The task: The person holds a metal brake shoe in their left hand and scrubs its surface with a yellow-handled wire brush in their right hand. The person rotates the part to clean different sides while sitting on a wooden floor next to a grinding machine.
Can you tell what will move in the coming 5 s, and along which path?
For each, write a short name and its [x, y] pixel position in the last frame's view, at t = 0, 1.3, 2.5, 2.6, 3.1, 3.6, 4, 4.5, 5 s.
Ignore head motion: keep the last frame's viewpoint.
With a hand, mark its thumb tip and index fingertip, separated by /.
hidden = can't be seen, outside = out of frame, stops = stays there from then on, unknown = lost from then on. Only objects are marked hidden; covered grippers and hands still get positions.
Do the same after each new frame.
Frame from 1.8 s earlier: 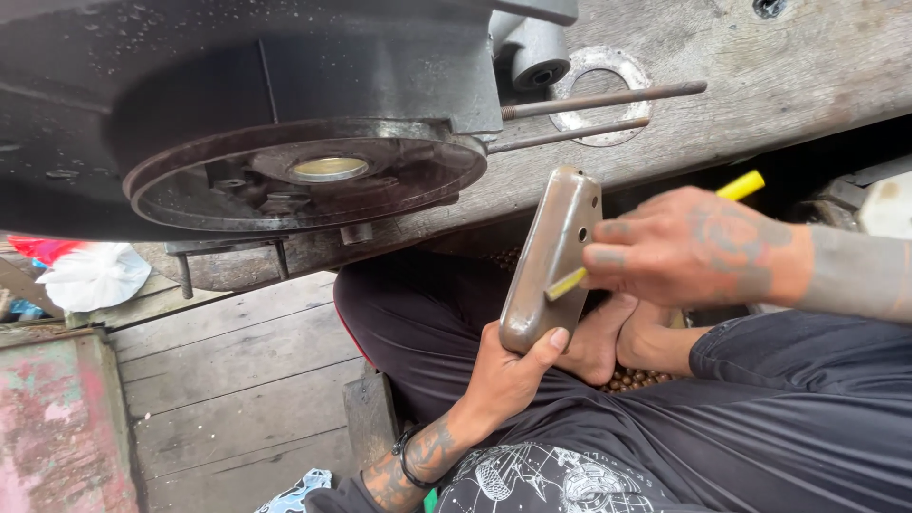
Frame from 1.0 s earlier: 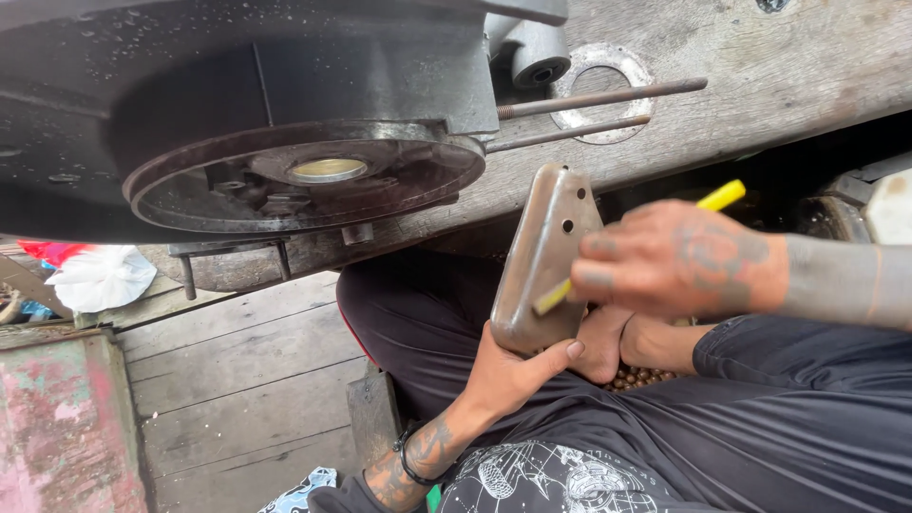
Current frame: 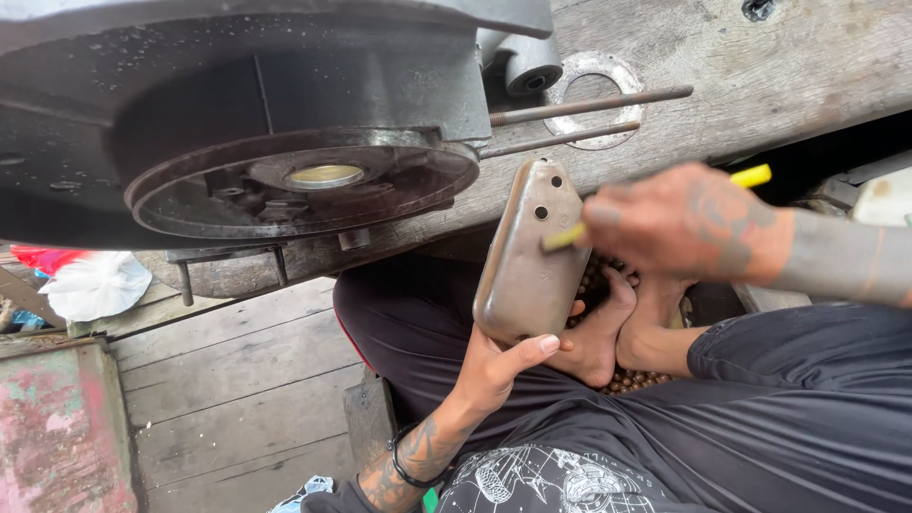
left hand: [552, 345]/[543, 266] [478, 294]/[540, 260] [444, 285]/[509, 257] [444, 286]/[513, 257] [446, 291]/[514, 255] [482, 302]/[543, 263] [499, 309]/[552, 273] stops
right hand: [602, 234]/[616, 225] [607, 269]/[604, 253] [604, 219]/[642, 201] [606, 273]/[592, 274] [597, 300]/[600, 293] [605, 250]/[603, 240] [602, 265]/[604, 249] [594, 292]/[585, 277] [600, 283]/[596, 268]

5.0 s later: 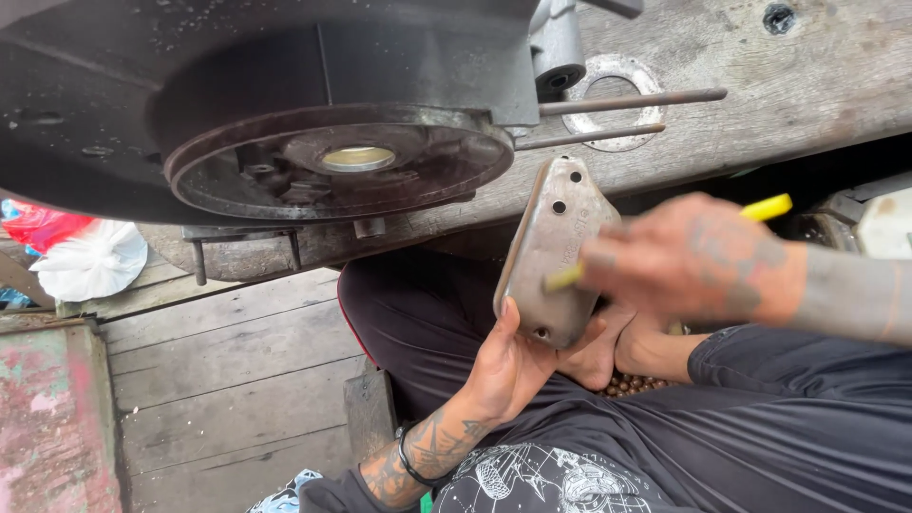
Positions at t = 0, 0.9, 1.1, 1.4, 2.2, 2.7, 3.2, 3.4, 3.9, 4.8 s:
right hand: [613, 283]/[610, 267] [597, 263]/[616, 249] [610, 316]/[598, 296] [601, 317]/[599, 300] [586, 241]/[605, 225] [604, 241]/[595, 231] [587, 279]/[606, 257] [609, 222]/[628, 207] [595, 195]/[618, 183] [607, 204]/[627, 189]

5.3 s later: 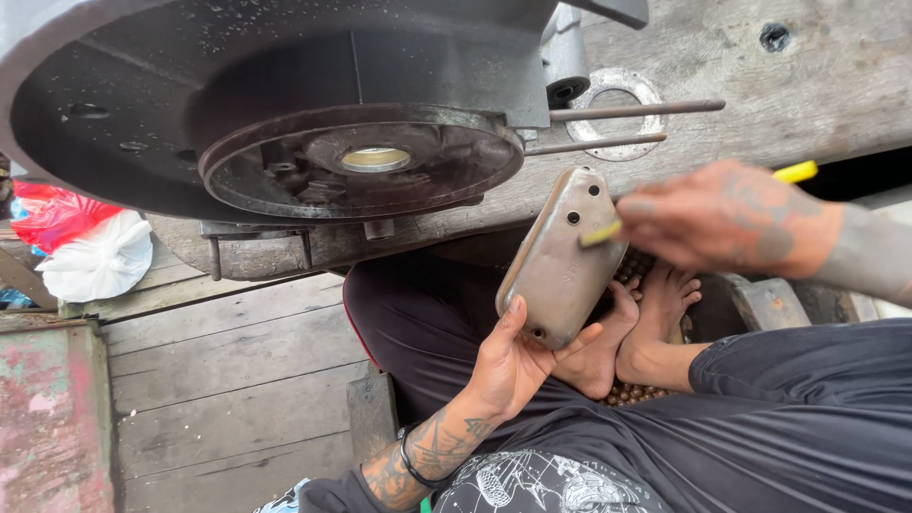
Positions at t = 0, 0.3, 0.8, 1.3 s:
left hand: [520, 300]/[556, 277] [520, 298]/[557, 280] [496, 280]/[548, 274] [487, 280]/[543, 274]
right hand: [633, 235]/[653, 222] [636, 207]/[669, 195] [610, 292]/[599, 285] [640, 234]/[648, 229]

